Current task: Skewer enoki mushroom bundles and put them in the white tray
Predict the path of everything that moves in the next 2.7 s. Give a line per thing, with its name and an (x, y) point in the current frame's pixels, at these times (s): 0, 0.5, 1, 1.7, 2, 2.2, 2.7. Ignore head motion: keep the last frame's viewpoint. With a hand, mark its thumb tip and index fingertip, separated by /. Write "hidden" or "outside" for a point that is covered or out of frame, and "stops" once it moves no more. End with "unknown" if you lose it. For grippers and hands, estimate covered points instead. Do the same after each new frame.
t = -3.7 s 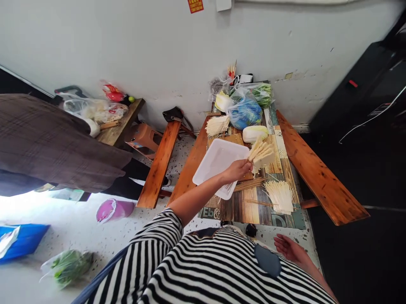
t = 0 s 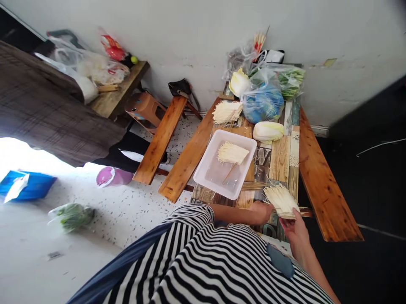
skewered enoki bundle: (281, 200) (291, 174) (241, 152) (235, 149) (230, 148) stops
left hand: (270, 215)/(270, 211) (282, 191)/(277, 188) (232, 161)/(227, 169) (230, 157)/(232, 160) (229, 157)/(231, 159) (229, 158)/(229, 161) (224, 168)/(221, 164)
right hand: (292, 210)/(291, 209) (314, 184)/(313, 174) (252, 157)/(248, 149) (236, 151)/(238, 138) (229, 156)/(228, 142) (230, 158)/(229, 145) (236, 153)/(240, 142)

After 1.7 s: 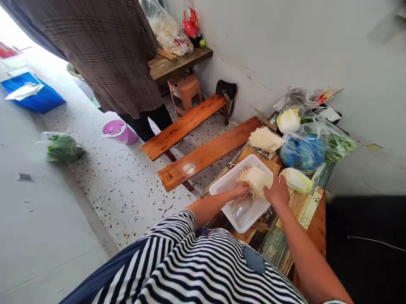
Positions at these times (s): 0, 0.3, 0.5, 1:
skewered enoki bundle: (260, 182) (255, 177) (253, 176) (255, 180)
left hand: (253, 186)/(251, 189) (250, 185)/(250, 187) (249, 185)/(247, 187) (242, 193)/(238, 187)
right hand: (262, 185)/(269, 173) (252, 185)/(258, 172) (250, 186)/(256, 173) (261, 187)/(269, 178)

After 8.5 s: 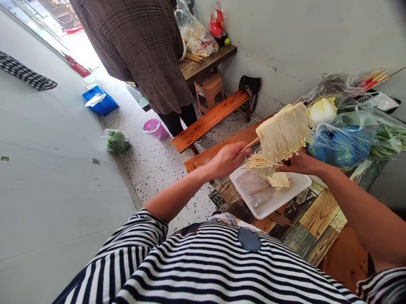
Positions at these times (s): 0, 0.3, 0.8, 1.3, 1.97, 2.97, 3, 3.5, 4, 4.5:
skewered enoki bundle: hidden (255, 182) (259, 187) (256, 178) (258, 181) (257, 183) (257, 183) (259, 190) stops
thick skewered enoki bundle: (284, 132) (277, 137) (273, 141) (271, 138) (272, 140) (279, 153) (279, 153) (280, 155) (287, 156) (286, 156)
left hand: (252, 150)/(247, 160) (248, 155)/(243, 164) (245, 159)/(242, 167) (246, 156)/(242, 164) (249, 156)/(245, 165) (255, 169)/(249, 176) (255, 169)/(249, 176) (255, 169)/(250, 177) (260, 171)/(254, 178) (259, 170)/(254, 177)

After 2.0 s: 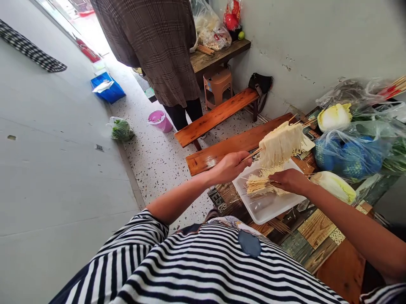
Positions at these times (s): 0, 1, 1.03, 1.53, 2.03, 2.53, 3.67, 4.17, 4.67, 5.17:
thick skewered enoki bundle: (281, 144) (287, 158) (287, 159) (289, 161) (296, 163) (295, 163) (295, 172) (302, 187) (283, 178) (282, 179)
left hand: (254, 159)/(249, 167) (259, 173)/(252, 180) (259, 173)/(252, 180) (259, 174)/(253, 181) (265, 176)/(258, 183) (263, 174)/(257, 181) (268, 178)/(260, 183) (280, 186)/(270, 189) (268, 180)/(264, 184) (266, 179)/(265, 183)
right hand: (274, 183)/(270, 180) (275, 191)/(279, 195) (275, 190)/(279, 194) (275, 190)/(276, 193) unknown

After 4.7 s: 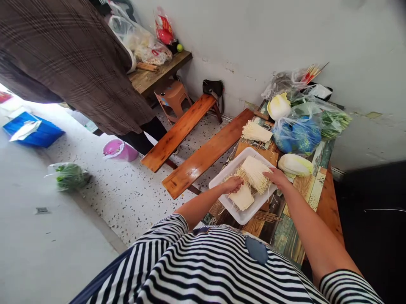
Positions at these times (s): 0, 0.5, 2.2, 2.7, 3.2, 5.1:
flat skewered enoki bundle: (257, 132) (257, 132) (257, 132) (255, 127) (252, 122) (243, 183)
left hand: (245, 179)/(242, 184) (243, 179)/(242, 184) (195, 208)/(197, 201) (191, 211)/(194, 207) (196, 207)/(199, 203) unknown

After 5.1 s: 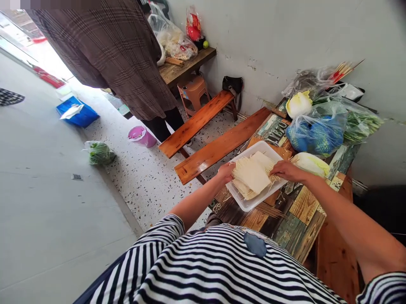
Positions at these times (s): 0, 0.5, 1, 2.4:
flat skewered enoki bundle: (251, 174) (257, 178) (250, 177) (246, 183)
right hand: (273, 175)/(269, 177) (279, 177)/(276, 181) (272, 178)/(268, 181) (262, 193)/(261, 197)

